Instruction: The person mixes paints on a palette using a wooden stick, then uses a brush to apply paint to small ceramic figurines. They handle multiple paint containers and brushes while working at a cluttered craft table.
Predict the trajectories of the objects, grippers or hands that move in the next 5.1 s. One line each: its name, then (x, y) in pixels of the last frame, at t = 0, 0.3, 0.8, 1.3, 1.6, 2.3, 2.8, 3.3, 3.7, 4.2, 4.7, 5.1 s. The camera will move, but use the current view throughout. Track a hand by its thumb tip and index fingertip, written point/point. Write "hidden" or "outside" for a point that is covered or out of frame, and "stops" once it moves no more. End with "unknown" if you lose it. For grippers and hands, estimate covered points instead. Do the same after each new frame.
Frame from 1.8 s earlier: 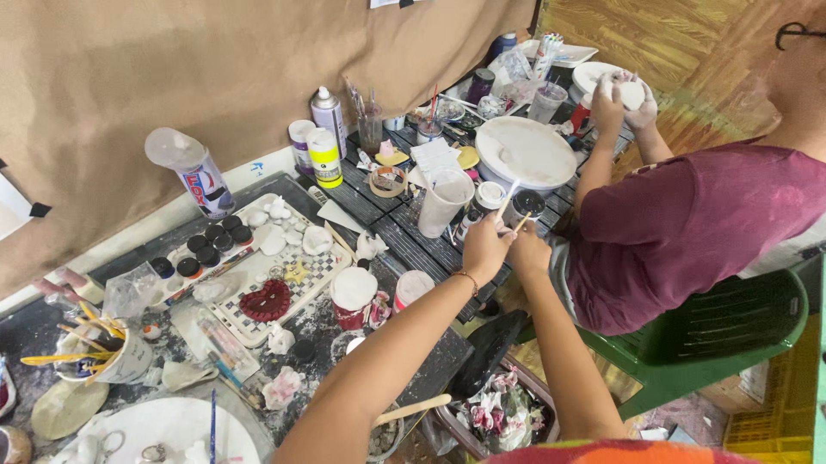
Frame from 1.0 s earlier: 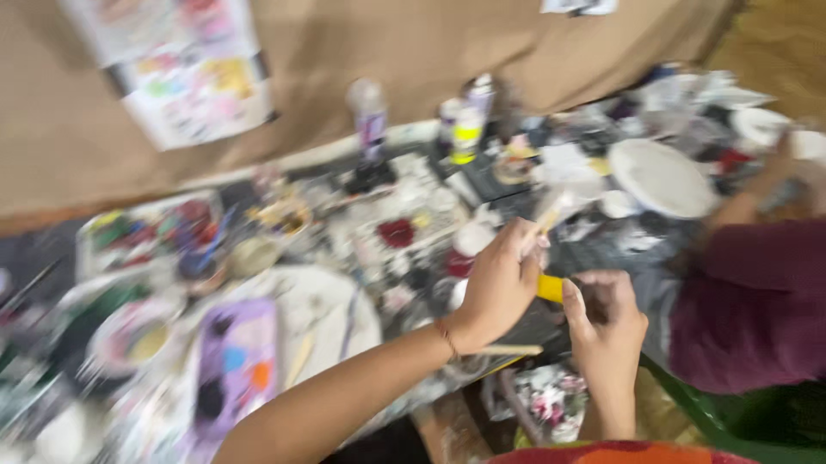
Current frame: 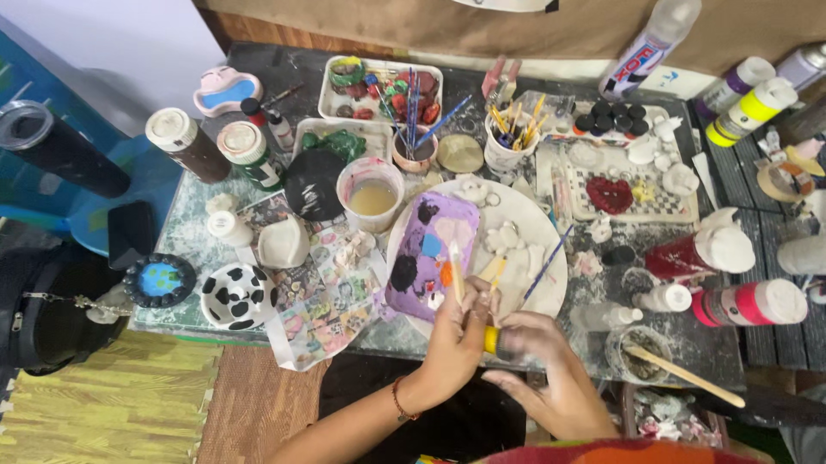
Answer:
small yellow paint pot: (492, 339) (480, 349) (475, 340) (454, 312) (427, 303) (344, 219) (348, 220) stops
black paint pot lid: (508, 343) (495, 355) (489, 347) (532, 281) (504, 272) stops
flat wooden stick with white tip: (457, 275) (447, 284) (435, 289) (399, 260) (377, 239) (280, 170) (287, 176) stops
thin wooden stick with yellow tip: (497, 276) (485, 292) (473, 282) (441, 254) (421, 241) (325, 165) (329, 171) stops
left hand: (486, 302)/(487, 302) (474, 311)/(479, 308) (466, 307)/(464, 304) (437, 278)/(426, 285) (414, 262)/(404, 271) (322, 187)/(318, 193) (327, 190)/(323, 199) stops
right hand: (497, 380)/(510, 339) (490, 378)/(490, 345) (485, 365)/(492, 324) (522, 295)/(537, 260) (492, 269)/(505, 235) (378, 114)/(392, 95) (419, 71)/(423, 78) (427, 101)/(436, 98) (412, 83)/(432, 71) (421, 62)/(426, 69) (425, 48)/(429, 63) (438, 54)/(447, 48)

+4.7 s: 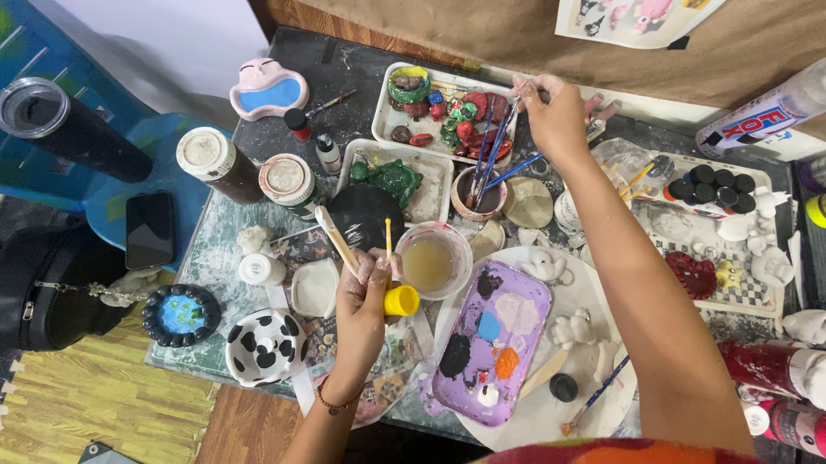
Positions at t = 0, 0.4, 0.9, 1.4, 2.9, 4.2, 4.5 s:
small yellow paint pot: (401, 302) (402, 303) (404, 302) (407, 301) (441, 379) outside outside
flat wooden stick with white tip: (338, 241) (340, 242) (342, 242) (344, 241) (376, 319) (571, 456) (575, 438)
thin wooden stick with yellow tip: (388, 241) (390, 242) (391, 240) (395, 240) (431, 300) (596, 432) (592, 421)
long blue paintbrush: (512, 171) (512, 171) (516, 164) (531, 154) (707, 447) hidden hidden
left hand: (382, 263)/(375, 273) (382, 265)/(375, 277) (385, 264)/(378, 275) (387, 266)/(387, 272) (424, 350)/(415, 359) outside outside/(590, 459)
right hand: (516, 81)/(514, 97) (532, 93)/(543, 86) (556, 140)/(551, 138) (579, 127)/(569, 124) outside outside outside

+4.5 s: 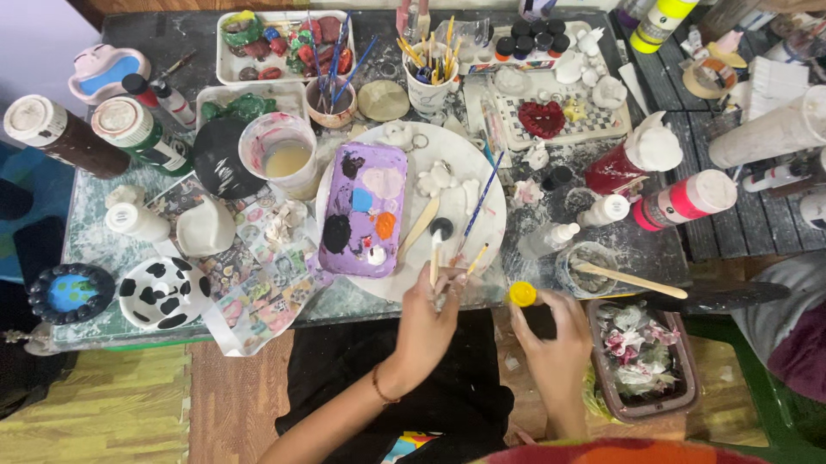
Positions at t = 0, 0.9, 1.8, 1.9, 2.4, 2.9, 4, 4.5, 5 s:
small yellow paint pot: (521, 294) (500, 270) (495, 264) stops
flat wooden stick with white tip: (435, 262) (493, 248) (482, 238) (477, 236) (346, 257) (217, 235) (163, 304) (161, 301) (142, 308)
long blue paintbrush: hidden hidden hidden hidden hidden (506, 312) (347, 307) (354, 317) (375, 320)
crumpled paint-stained tissue: (281, 226) (281, 226) (281, 226) (281, 226) (281, 226) (281, 226) (259, 303) (272, 309) (253, 309)
left hand: (461, 282)/(453, 274) (474, 274)/(465, 255) (483, 265)/(461, 250) (470, 266)/(454, 256) (339, 280)/(339, 269) (263, 256)/(237, 253) (265, 323)/(221, 329) (273, 322)/(221, 329) (252, 316)/(206, 326)
right hand: (514, 308)/(536, 294) (495, 293)/(527, 275) (560, 308)/(558, 291) (574, 309)/(567, 290) (570, 327)/(568, 299) (532, 316)/(538, 303) (360, 314)/(378, 304) (376, 328)/(374, 314) (403, 333)/(403, 315)

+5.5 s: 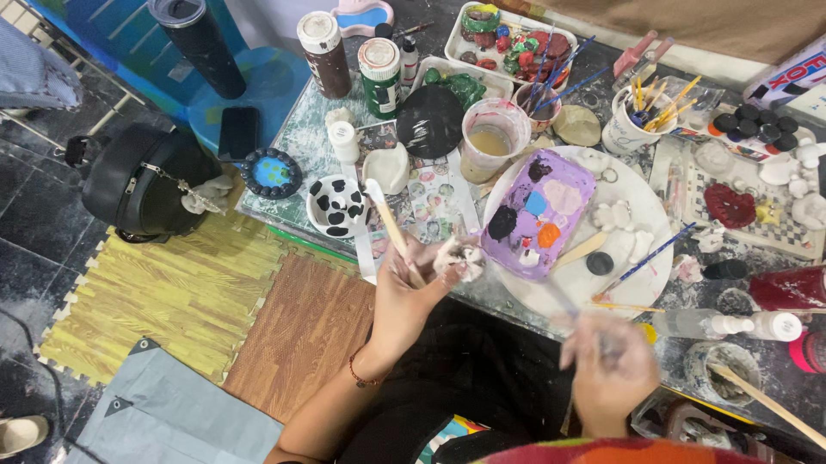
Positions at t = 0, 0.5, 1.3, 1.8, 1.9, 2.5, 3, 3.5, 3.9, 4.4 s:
flat wooden stick with white tip: (391, 223) (379, 193) (405, 226) (401, 237) (411, 238) (418, 232) (420, 221) (398, 192) (395, 198) (412, 229)
long blue paintbrush: (568, 305) (517, 140) (571, 313) (579, 348) (585, 345) (576, 329) (577, 289) (521, 140) (598, 184) (575, 294)
crumpled paint-stained tissue: (458, 260) (435, 216) (463, 277) (461, 295) (463, 307) (461, 304) (466, 284) (449, 220) (445, 236) (469, 279)
left hand: (451, 271)/(420, 261) (434, 223)/(411, 213) (457, 288)/(426, 271) (464, 309)/(426, 282) (465, 322)/(429, 288) (466, 319)/(430, 283) (468, 296)/(436, 268) (446, 232)/(425, 215) (441, 237)/(429, 217) (469, 302)/(436, 274)
right hand: (584, 324)/(589, 314) (527, 134)/(535, 130) (601, 326)/(616, 326) (610, 353)/(619, 349) (614, 350)/(623, 346) (598, 333)/(601, 327) (629, 286)/(604, 292) (518, 139)/(515, 136) (638, 186)/(627, 183) (622, 304)/(603, 297)

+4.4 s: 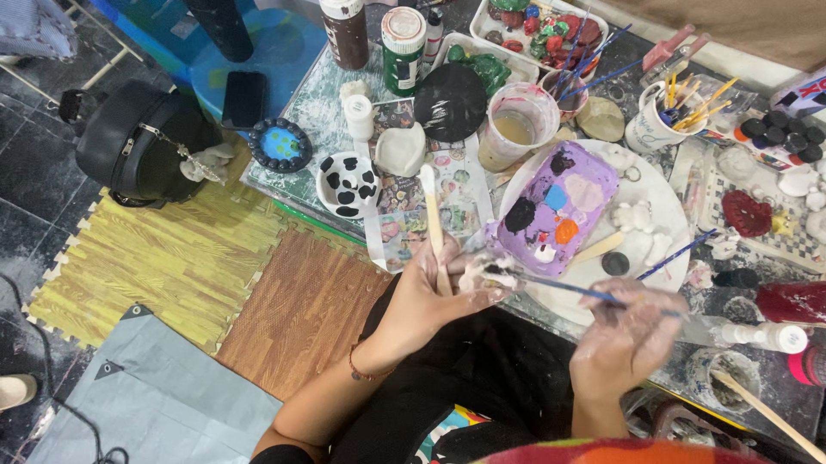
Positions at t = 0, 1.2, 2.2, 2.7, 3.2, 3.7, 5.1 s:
flat wooden stick with white tip: (434, 218) (423, 224) (399, 141) (414, 117) (412, 122) (415, 124) (414, 155)
long blue paintbrush: (600, 296) (616, 330) (654, 54) (585, 77) (585, 77) (584, 71) hidden
crumpled paint-stained tissue: (489, 273) (486, 277) (438, 187) (462, 161) (459, 160) (457, 160) (475, 203)
left hand: (488, 297)/(456, 266) (473, 287)/(445, 271) (447, 197)/(421, 176) (466, 168)/(440, 143) (464, 168)/(440, 145) (465, 170)/(440, 147) (469, 200)/(446, 187)
right hand: (651, 311)/(629, 302) (677, 357)/(671, 343) (701, 37)/(688, 44) (597, 69)/(597, 71) (597, 66)/(596, 66) (595, 60)/(594, 61) (773, 183)/(740, 193)

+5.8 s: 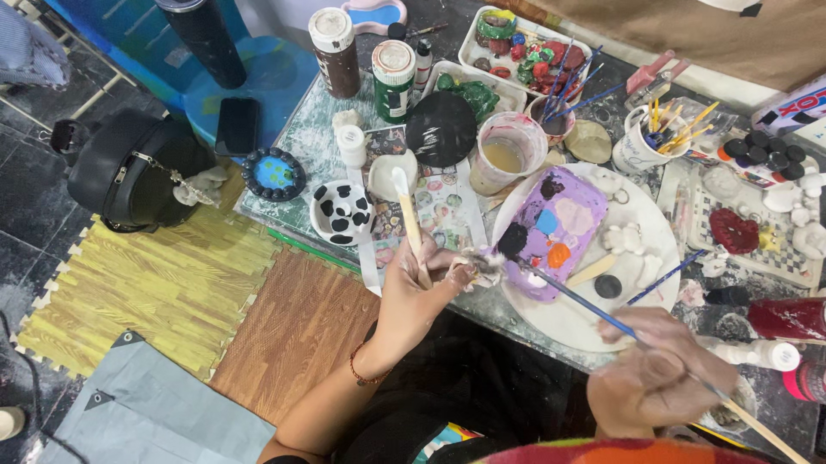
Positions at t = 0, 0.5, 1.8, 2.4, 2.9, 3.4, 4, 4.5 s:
flat wooden stick with white tip: (410, 218) (399, 195) (388, 197) (406, 225) (404, 227) (407, 234) (405, 235) (410, 171)
long blue paintbrush: (612, 321) (674, 224) (643, 262) (628, 331) (628, 330) (626, 316) (671, 303) (629, 299)
crumpled paint-stained tissue: (476, 268) (455, 235) (463, 240) (496, 269) (495, 268) (498, 267) (475, 274) (439, 213)
left hand: (465, 270)/(433, 263) (450, 237)/(431, 228) (453, 246)/(420, 226) (474, 284)/(436, 266) (469, 283)/(433, 264) (472, 294)/(436, 272) (469, 288)/(441, 256) (439, 223)/(416, 195)
right hand: (618, 343)/(631, 324) (687, 212)/(680, 224) (723, 274)/(691, 266) (696, 363)/(687, 343) (694, 360)/(682, 344) (680, 336)/(673, 329) (673, 301)/(689, 318) (689, 310)/(675, 311)

